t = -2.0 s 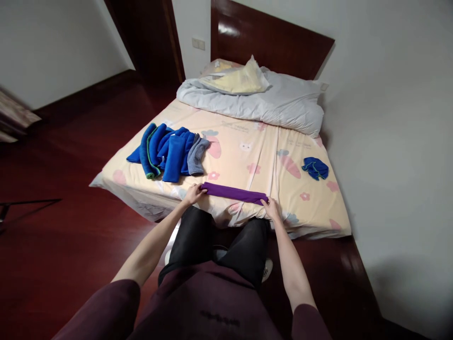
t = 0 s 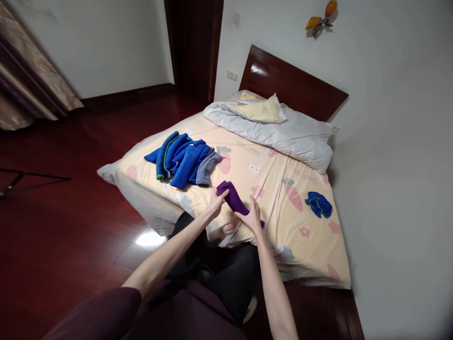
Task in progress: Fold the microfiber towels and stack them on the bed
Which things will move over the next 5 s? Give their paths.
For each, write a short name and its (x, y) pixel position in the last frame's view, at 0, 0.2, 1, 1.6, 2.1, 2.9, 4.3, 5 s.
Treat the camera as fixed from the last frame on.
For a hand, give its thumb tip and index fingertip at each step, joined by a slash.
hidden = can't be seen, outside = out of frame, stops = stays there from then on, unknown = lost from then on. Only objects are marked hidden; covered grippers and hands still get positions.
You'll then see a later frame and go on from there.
purple microfiber towel: (238, 203) (246, 198) (207, 162) (206, 160) (206, 157) (205, 168) stops
blue microfiber towel with green trim: (319, 204) (319, 204) (319, 204) (319, 204) (319, 204) (319, 204) (277, 227) (288, 234)
left hand: (229, 190)/(226, 187) (245, 191)/(243, 181) (203, 190)/(200, 182) (203, 185)/(199, 177) (203, 184)/(189, 170) (241, 217)/(242, 219) (244, 217)/(242, 217) (283, 261)/(285, 262)
right hand: (237, 211)/(250, 196) (238, 195)/(245, 186) (190, 154)/(206, 152) (190, 150)/(206, 148) (190, 153)/(217, 148) (256, 192)/(264, 187) (254, 272)/(249, 267) (285, 263)/(282, 255)

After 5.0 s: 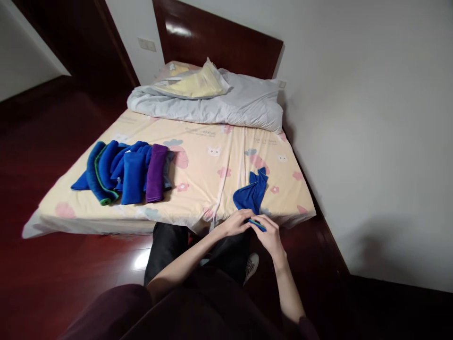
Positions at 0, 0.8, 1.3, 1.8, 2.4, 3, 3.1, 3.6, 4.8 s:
blue microfiber towel with green trim: (251, 200) (243, 210) (225, 205) (181, 197) (207, 208) (214, 199) (216, 201) (223, 205) (230, 183)
left hand: (253, 223)/(255, 222) (233, 227)/(246, 225) (204, 185)/(208, 181) (114, 123)/(100, 112) (118, 148)/(109, 140) (113, 168)/(111, 164) (109, 170)/(109, 166) (147, 159)/(145, 155) (177, 200)/(181, 202)
right hand: (252, 224)/(248, 219) (243, 228)/(242, 226) (262, 209)/(259, 205) (280, 215)/(277, 211) (294, 205)/(294, 213) (314, 203)/(314, 206) (319, 206)/(319, 208) (309, 181)/(312, 182) (278, 210)/(274, 210)

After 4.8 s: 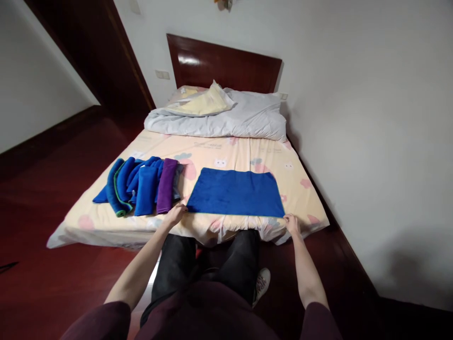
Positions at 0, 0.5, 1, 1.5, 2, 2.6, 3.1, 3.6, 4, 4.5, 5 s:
left hand: (185, 211)/(189, 213) (179, 219)/(184, 220) (218, 205)/(218, 197) (216, 205)/(217, 197) (217, 205)/(218, 197) (203, 199)/(202, 191) stops
right hand: (286, 219)/(282, 218) (284, 221)/(280, 221) (218, 205)/(218, 197) (241, 202)/(243, 194) (264, 201)/(268, 195) (264, 201)/(268, 195) (265, 202)/(269, 195) (231, 191)/(231, 184) (266, 181)/(269, 177) (274, 181)/(276, 179) (275, 182)/(274, 178)

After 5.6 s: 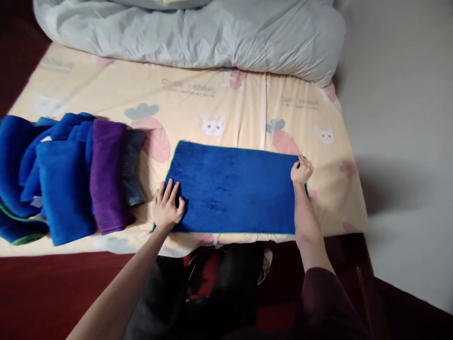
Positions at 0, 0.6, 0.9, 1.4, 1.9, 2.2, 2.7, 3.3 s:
left hand: (183, 198)/(179, 181) (207, 164)/(202, 151) (199, 149)/(193, 139) (195, 196)/(192, 179) (190, 205)/(186, 188) (190, 205)/(187, 188) (188, 226)/(183, 207) (171, 246)/(166, 225)
right hand: (299, 162)/(297, 157) (298, 162)/(298, 155) (299, 162)/(298, 156) (299, 162)/(298, 155) (296, 160)/(300, 153) (290, 184)/(295, 173) (303, 231)/(306, 217) (301, 234)/(307, 221)

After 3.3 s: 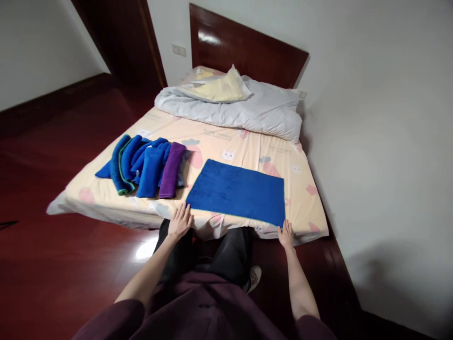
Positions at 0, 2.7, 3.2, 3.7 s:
blue microfiber towel with green trim: (240, 192) (239, 195) (248, 193) (253, 194)
left hand: (193, 216)/(191, 205) (250, 168)/(250, 168) (249, 158)/(251, 158) (243, 140)/(239, 143)

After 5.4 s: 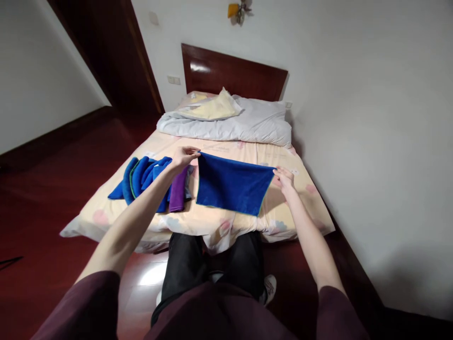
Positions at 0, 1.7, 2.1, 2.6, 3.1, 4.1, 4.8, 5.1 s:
blue microfiber towel with green trim: (232, 184) (228, 203) (227, 202) (227, 204) (227, 204) (226, 203) (226, 197) (227, 196)
left hand: (205, 154)/(200, 151) (199, 220)/(195, 220) (206, 199)/(201, 201) (207, 184)/(203, 185) (206, 182)/(205, 182) (206, 183)/(205, 183) (216, 180)/(215, 174) (218, 183)/(214, 176)

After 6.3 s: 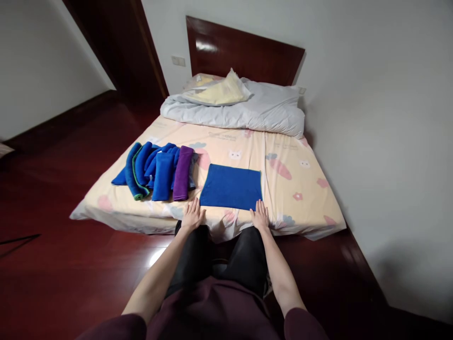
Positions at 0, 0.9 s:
right hand: (252, 209)/(256, 201) (261, 211)/(254, 204)

